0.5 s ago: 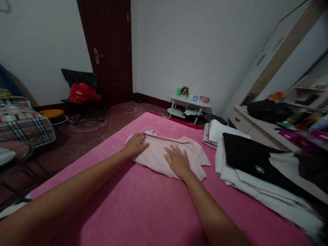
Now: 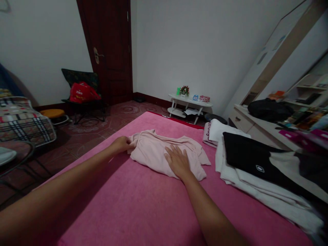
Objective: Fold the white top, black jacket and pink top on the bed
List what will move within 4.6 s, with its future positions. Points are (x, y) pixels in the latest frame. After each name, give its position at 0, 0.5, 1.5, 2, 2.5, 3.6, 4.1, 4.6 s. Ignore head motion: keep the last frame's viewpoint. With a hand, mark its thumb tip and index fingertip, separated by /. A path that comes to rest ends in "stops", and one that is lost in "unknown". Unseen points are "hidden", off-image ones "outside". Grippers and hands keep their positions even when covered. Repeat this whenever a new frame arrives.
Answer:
light pink top: (165, 154) (166, 151) (190, 158) (188, 158) (189, 157) (190, 152) (225, 151) (267, 149)
left hand: (136, 146)/(129, 146) (136, 127)/(138, 129) (186, 141)/(190, 139) (190, 162)/(189, 152) (190, 162)/(188, 152) (166, 147)/(168, 140) (167, 148)/(169, 141) unknown
right hand: (166, 154)/(166, 148) (166, 155)/(166, 148) (201, 142)/(196, 143) (189, 142)/(187, 137) (203, 149)/(202, 142) (191, 156)/(189, 146) unknown

